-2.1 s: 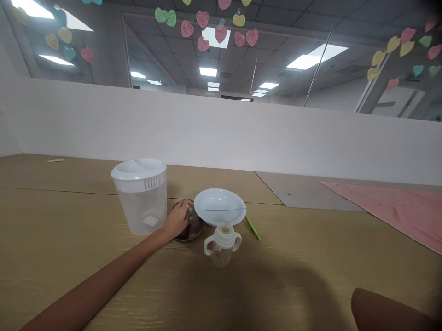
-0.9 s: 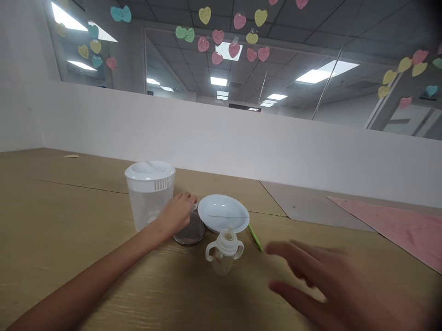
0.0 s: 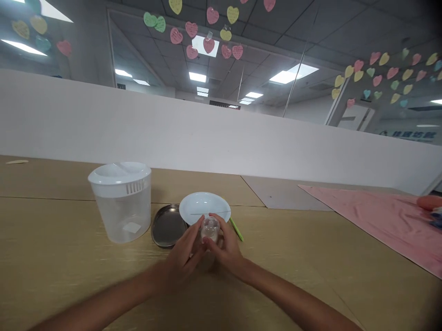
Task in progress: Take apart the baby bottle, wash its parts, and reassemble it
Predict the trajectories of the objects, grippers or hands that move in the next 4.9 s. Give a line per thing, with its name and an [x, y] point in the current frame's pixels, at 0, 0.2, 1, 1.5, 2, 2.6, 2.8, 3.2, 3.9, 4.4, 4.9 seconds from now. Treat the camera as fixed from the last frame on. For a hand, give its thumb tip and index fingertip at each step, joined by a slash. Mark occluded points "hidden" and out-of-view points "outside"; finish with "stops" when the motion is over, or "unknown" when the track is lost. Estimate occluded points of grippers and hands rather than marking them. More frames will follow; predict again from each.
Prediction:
clear dome bottle cap: [211, 227] [212, 230] [210, 229] [213, 228] [211, 227] [216, 227] [224, 218] [230, 206] [215, 217] [195, 210] [195, 210]
left hand: [202, 244]/[204, 218] [203, 254]/[204, 224] [202, 252]/[203, 224] [209, 263]/[206, 225] [206, 258]/[207, 226] [206, 258]/[207, 226] [207, 259]/[210, 227] [210, 259]/[209, 227] [211, 259]/[210, 227] [208, 258]/[207, 231] [209, 256]/[207, 230]
right hand: [206, 240]/[208, 217] [208, 241]/[211, 219] [207, 238]/[209, 234] [211, 240]/[210, 226] [211, 238]/[210, 230] [213, 234]/[219, 215] [219, 228]/[227, 209] [227, 216]/[236, 199] [223, 218]/[218, 211] [205, 237]/[204, 227] [219, 224]/[214, 213]

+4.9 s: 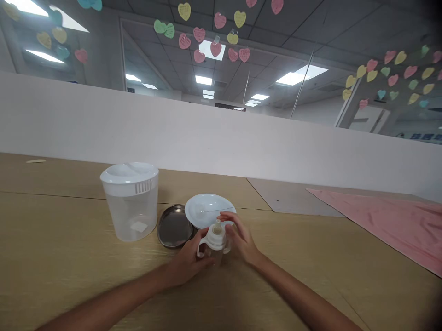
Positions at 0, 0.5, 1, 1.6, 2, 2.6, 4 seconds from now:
white screw collar ring: [216, 234] [220, 238] [221, 233] [232, 193] [223, 201] [219, 208] [211, 213]
clear silicone nipple: [218, 226] [222, 239] [220, 236] [234, 191] [229, 197] [221, 204] [205, 214]
bottle straw with white weight: hidden hidden hidden [228, 213] [220, 212] [209, 212] hidden
right hand: [226, 225]/[221, 214] [229, 233]/[217, 223] [223, 232]/[225, 226] [238, 187]/[235, 192] [224, 201]/[224, 196] [224, 202]/[219, 202] [207, 226]/[208, 202]

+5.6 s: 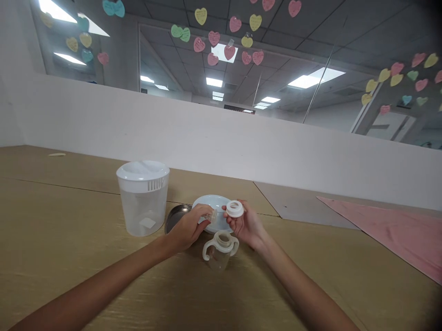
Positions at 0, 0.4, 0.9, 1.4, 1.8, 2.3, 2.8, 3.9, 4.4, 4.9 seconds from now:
white screw collar ring: [235, 209] [226, 218] [220, 220] stops
clear plastic pitcher with white lid: [144, 198] [144, 198] [144, 198] [157, 196] [169, 194] [173, 195] [172, 197] hidden hidden [146, 196]
left hand: [208, 219]/[213, 214] [206, 217]/[209, 216] [102, 145]/[119, 148] unknown
right hand: [233, 201]/[224, 207] [224, 215]/[228, 216] [226, 219]/[228, 227] [235, 218]/[231, 221] [231, 221]/[228, 224] [242, 215]/[244, 212] [240, 214]/[241, 213] stops

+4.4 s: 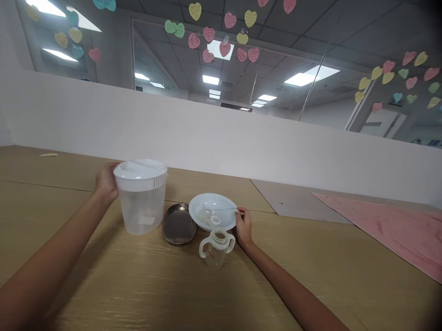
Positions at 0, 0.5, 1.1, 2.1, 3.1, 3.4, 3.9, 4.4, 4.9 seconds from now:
yellow sponge brush with green handle: hidden hidden hidden hidden [247, 212] [257, 200] [234, 209] stops
right hand: [237, 213]/[237, 210] [237, 212]/[237, 210] [239, 211]/[238, 210] [239, 224]/[236, 225] [253, 224]/[250, 221] [260, 215]/[258, 209] [243, 223]/[235, 212] stops

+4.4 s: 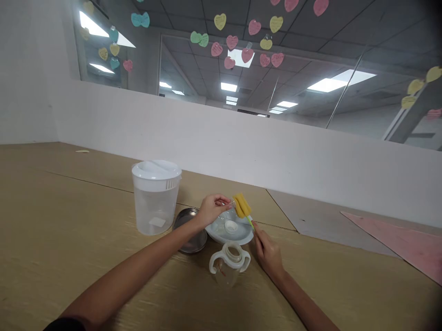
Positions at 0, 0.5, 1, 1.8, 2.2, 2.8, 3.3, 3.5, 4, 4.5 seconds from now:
clear dome bottle cap: [218, 224] [218, 224] [218, 224] [220, 221] [221, 220] [219, 214] [221, 214] [222, 205] [238, 206] [236, 213]
bottle straw with white weight: [227, 211] [229, 206] [188, 231] [198, 240] stops
yellow sponge brush with green handle: [249, 218] [250, 220] [248, 222] [247, 220] [247, 220] [248, 220] [248, 221] [248, 221] [251, 222] [249, 227]
left hand: [231, 206]/[229, 203] [229, 203]/[228, 203] [201, 203]/[198, 205] [214, 217]/[226, 215] [219, 222]/[223, 220] [217, 218]/[221, 210] [221, 221]/[225, 209] [220, 208]/[222, 192] [233, 201]/[235, 195] [232, 216]/[241, 205]
right hand: [257, 236]/[252, 222] [258, 238]/[252, 224] [255, 237]/[250, 229] stops

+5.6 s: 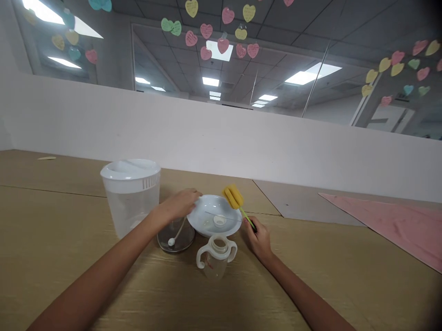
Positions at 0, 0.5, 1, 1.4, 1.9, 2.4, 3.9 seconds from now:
clear silicone nipple: [208, 224] [209, 219] [211, 206] [210, 198] [209, 196] [212, 198] hidden
yellow sponge brush with green handle: [240, 210] [238, 214] [242, 210] [242, 210] [240, 209] [245, 207] [233, 215]
left hand: [194, 206]/[201, 203] [207, 225]/[212, 219] [213, 212]/[214, 196] [210, 205]/[210, 190] [211, 202]/[211, 189] [214, 203]/[214, 189] [206, 216]/[210, 220]

